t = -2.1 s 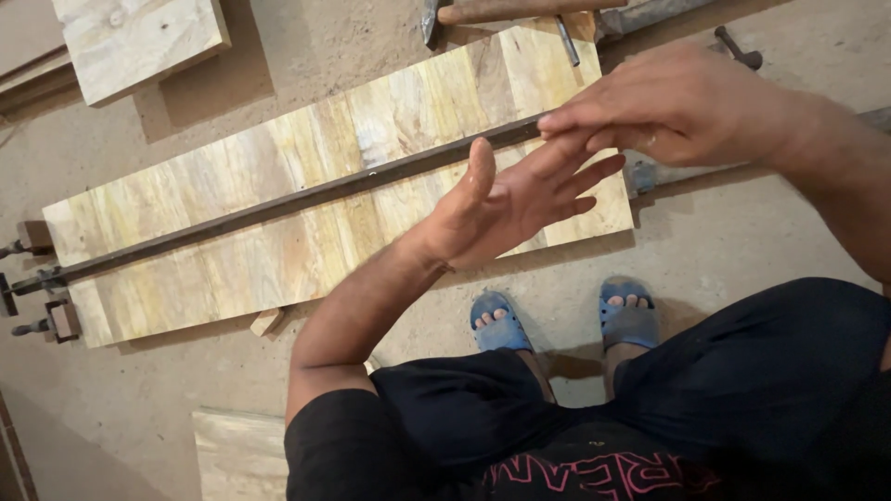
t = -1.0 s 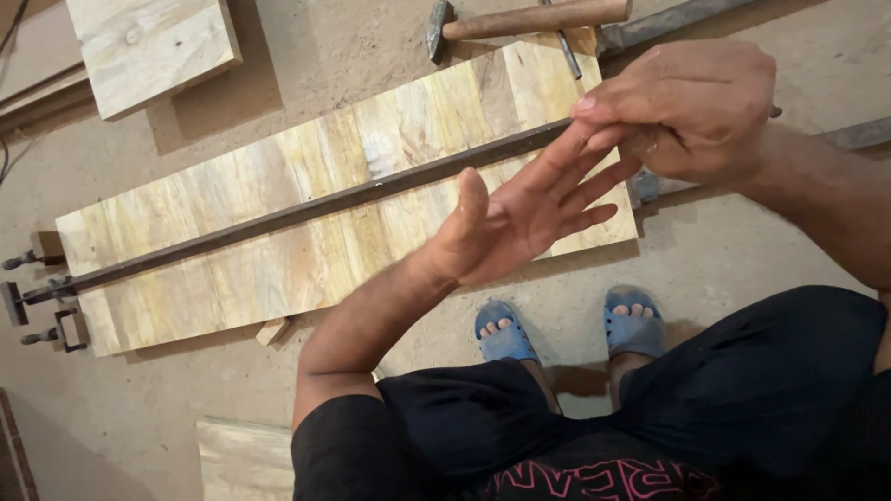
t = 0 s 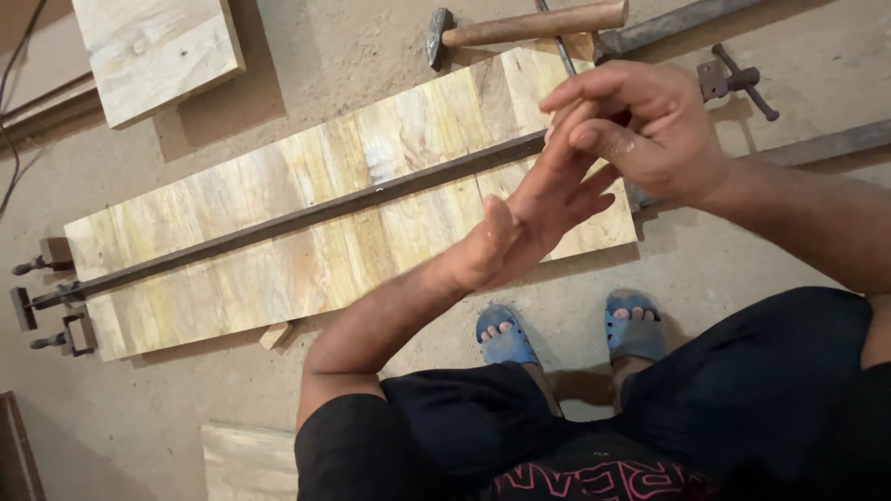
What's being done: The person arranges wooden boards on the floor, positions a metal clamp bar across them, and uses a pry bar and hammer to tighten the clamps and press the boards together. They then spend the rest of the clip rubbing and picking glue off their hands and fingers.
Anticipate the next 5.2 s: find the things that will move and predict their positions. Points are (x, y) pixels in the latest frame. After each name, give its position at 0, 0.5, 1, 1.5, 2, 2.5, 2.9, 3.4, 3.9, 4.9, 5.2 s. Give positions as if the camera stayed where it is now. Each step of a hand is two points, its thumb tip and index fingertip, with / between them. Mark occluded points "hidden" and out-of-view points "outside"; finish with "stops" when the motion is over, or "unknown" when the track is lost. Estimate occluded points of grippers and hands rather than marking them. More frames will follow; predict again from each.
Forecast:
left hand: (481, 191)/(585, 115) (507, 237)/(587, 114) (458, 186)/(574, 96) (522, 181)/(531, 67) (553, 198)/(528, 46) (508, 165)/(532, 52) (590, 155)/(552, 75) (526, 180)/(565, 88) (411, 165)/(508, 66) (473, 164)/(571, 113) (470, 162)/(576, 117)
right hand: (581, 139)/(555, 106) (574, 156)/(549, 165) (552, 158)/(509, 109) (526, 228)/(492, 172) (567, 156)/(538, 199) (539, 164)/(516, 121) (540, 119)/(586, 66) (606, 54)/outside (581, 127)/(590, 63) (578, 119)/(581, 111) (582, 111)/(582, 107)

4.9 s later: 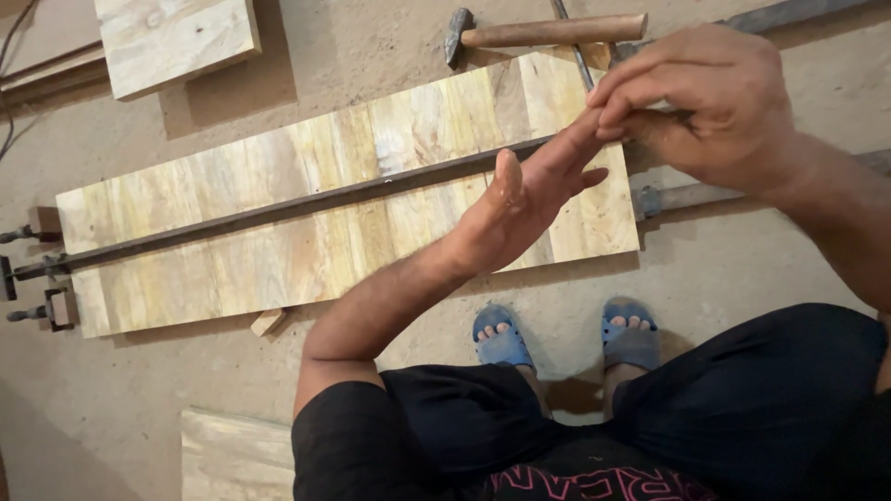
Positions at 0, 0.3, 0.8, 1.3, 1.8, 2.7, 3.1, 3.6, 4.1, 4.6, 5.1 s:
left hand: (500, 158)/(594, 117) (497, 155)/(600, 121) (517, 162)/(604, 117) (543, 189)/(603, 115) (467, 134)/(592, 114) (498, 151)/(598, 126) (506, 157)/(601, 128) (525, 185)/(595, 123) (520, 186)/(588, 120) (505, 164)/(594, 124) (468, 143)/(598, 123)
right hand: (604, 122)/(609, 113) (608, 114)/(609, 110) (600, 117)/(614, 117) (607, 99)/(620, 97) (665, 77)/(669, 90) (603, 119)/(610, 105) (608, 109)/(621, 103) (593, 130)/(605, 105) (604, 132)/(602, 98) (612, 117)/(611, 114) (632, 89)/(641, 93)

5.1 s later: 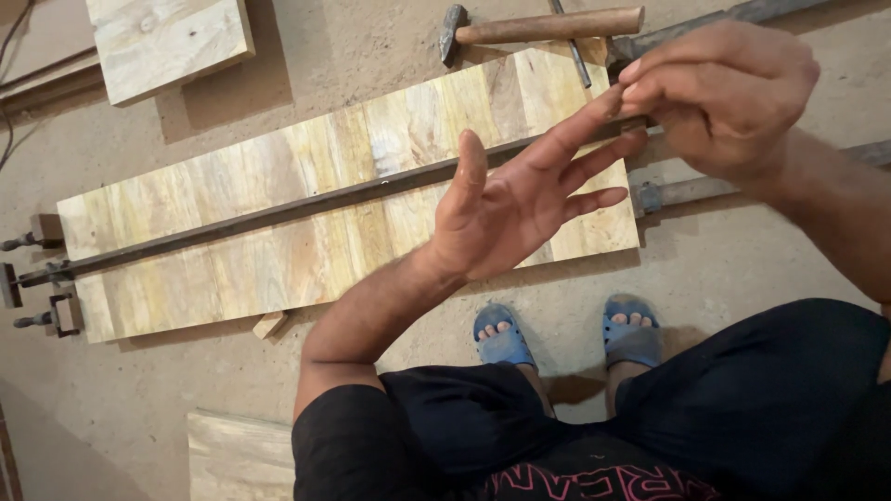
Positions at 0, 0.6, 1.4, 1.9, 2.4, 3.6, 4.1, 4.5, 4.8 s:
left hand: (462, 140)/(595, 116) (478, 149)/(592, 105) (522, 177)/(600, 106) (489, 148)/(595, 110) (510, 172)/(591, 101) (467, 141)/(591, 112) (522, 186)/(596, 111) (524, 180)/(600, 116) (506, 161)/(603, 121)
right hand: (630, 80)/(639, 84) (605, 112)/(621, 92) (618, 91)/(643, 83) (622, 105)/(644, 76) (605, 101)/(616, 86) (612, 112)/(630, 75) (614, 100)/(626, 85) (616, 93)/(638, 90) (624, 100)/(649, 104)

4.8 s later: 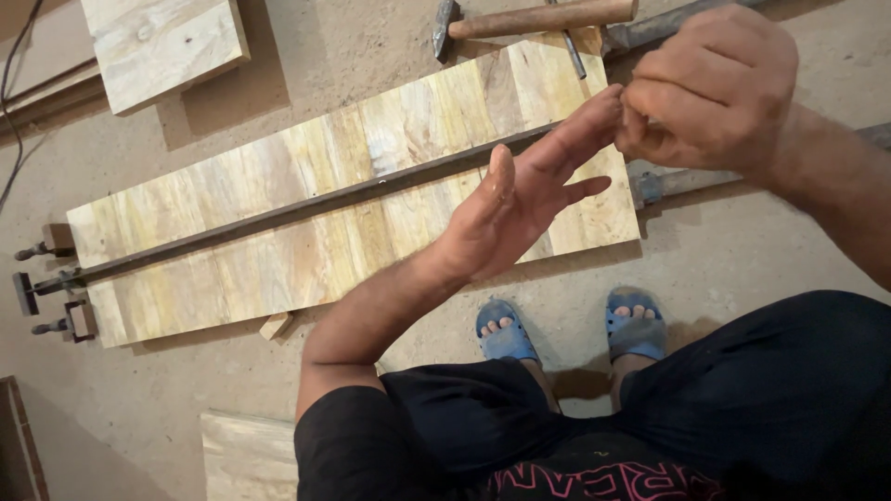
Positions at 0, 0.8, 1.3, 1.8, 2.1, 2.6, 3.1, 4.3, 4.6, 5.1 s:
left hand: (495, 157)/(596, 110) (478, 144)/(592, 134) (502, 180)/(593, 130) (535, 214)/(614, 156) (460, 169)/(593, 151) (441, 148)/(576, 130) (538, 237)/(575, 99) (461, 164)/(588, 111) (450, 146)/(589, 99) (476, 146)/(605, 108)
right hand: (618, 88)/(643, 91) (619, 136)/(622, 101) (610, 114)/(622, 108) (629, 75)/(637, 72) (663, 45)/(677, 66) (630, 65)/(644, 46) (598, 104)/(613, 75) (668, 100)/(667, 113) (631, 90)/(638, 73) (556, 180)/(568, 126)

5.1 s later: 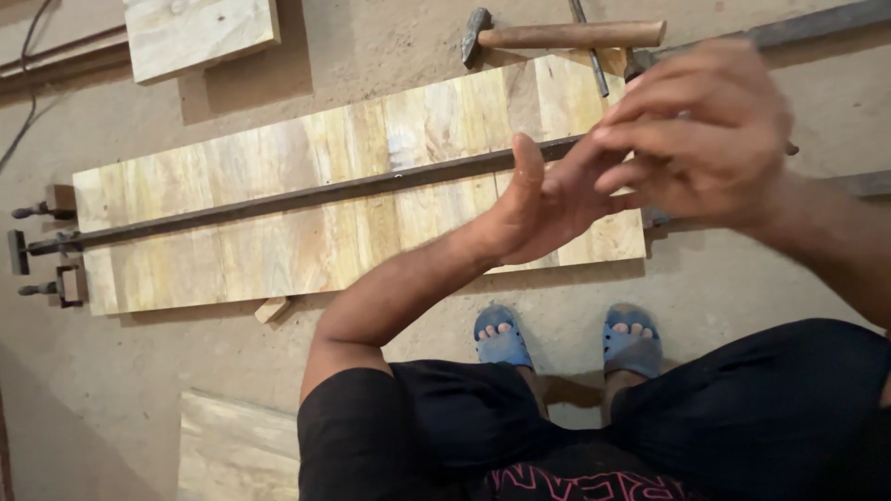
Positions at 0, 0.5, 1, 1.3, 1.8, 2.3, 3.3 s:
left hand: (513, 145)/(634, 123) (551, 145)/(657, 139) (542, 140)/(617, 81) (540, 144)/(590, 73) (565, 153)/(633, 108) (556, 149)/(654, 126) (546, 158)/(669, 159)
right hand: (590, 182)/(608, 132) (569, 176)/(569, 140) (560, 172)/(573, 150) (565, 161)/(576, 150) (587, 144)/(610, 141) (577, 202)/(585, 147) (584, 166)/(585, 153)

